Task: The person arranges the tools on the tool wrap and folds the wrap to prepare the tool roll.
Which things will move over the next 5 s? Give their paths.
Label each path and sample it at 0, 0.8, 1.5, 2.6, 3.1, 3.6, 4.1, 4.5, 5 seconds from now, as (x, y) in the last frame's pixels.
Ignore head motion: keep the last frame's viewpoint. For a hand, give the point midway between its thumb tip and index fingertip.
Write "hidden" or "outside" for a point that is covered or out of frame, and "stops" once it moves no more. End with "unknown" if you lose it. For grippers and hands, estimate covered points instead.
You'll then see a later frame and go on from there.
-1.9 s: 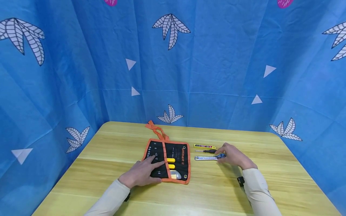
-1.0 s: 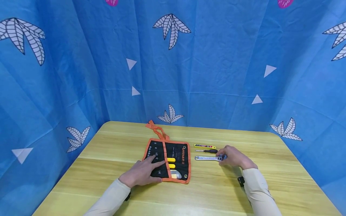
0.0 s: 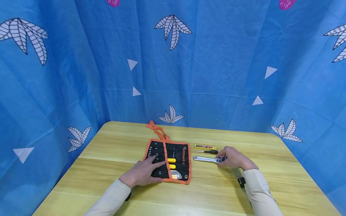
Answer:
silver adjustable wrench: (210, 160) (205, 155) (192, 154) (185, 155) (183, 155) (180, 156) stops
right hand: (217, 162) (212, 156) (201, 155) (193, 156) (190, 155) (187, 156) (184, 157) (185, 156) (189, 155)

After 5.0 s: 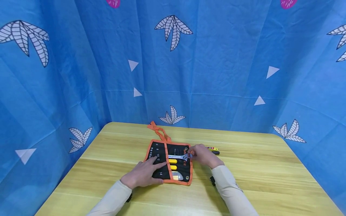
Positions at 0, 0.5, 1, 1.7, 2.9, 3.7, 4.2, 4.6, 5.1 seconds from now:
right hand: (190, 156) (189, 155) (188, 155) (186, 154) (182, 155) (180, 155) stops

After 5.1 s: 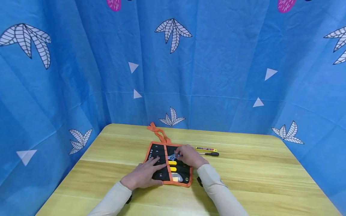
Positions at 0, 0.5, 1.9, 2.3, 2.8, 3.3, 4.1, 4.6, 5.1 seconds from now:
black-handled screwdriver: (209, 154) (209, 154) (208, 154) (209, 154) (207, 154) (203, 154) (203, 150) (202, 149) (200, 148)
right hand: (177, 156) (188, 155) (212, 155) (214, 155) (212, 154) (205, 154) (207, 151) (208, 149) (206, 148)

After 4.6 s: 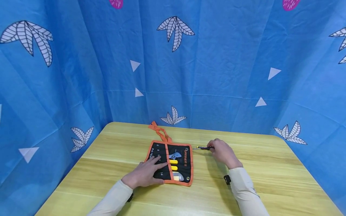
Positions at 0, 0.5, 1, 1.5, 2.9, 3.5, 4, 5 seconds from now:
black-handled screwdriver: (204, 148) (203, 147) (194, 147) (188, 149) (182, 151) (180, 150) stops
right hand: (209, 148) (207, 147) (199, 147) (192, 148) (187, 150) (186, 149) stops

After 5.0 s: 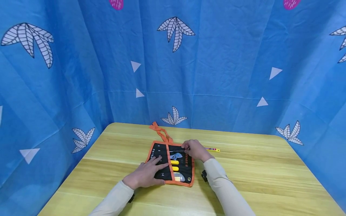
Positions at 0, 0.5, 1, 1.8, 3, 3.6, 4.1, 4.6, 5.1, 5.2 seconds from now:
black-handled screwdriver: (180, 151) (178, 150) (177, 150) (176, 150) (173, 151) stops
right hand: (184, 149) (184, 150) (181, 149) (180, 150) (177, 150) stops

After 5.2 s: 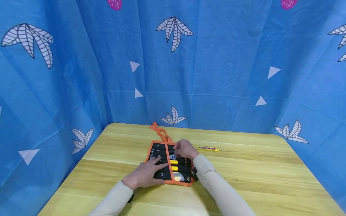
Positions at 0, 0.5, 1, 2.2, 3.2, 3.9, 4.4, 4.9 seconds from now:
right hand: (175, 151) (174, 151) (174, 151) (173, 152) (173, 151) (173, 151) (179, 150) (190, 146)

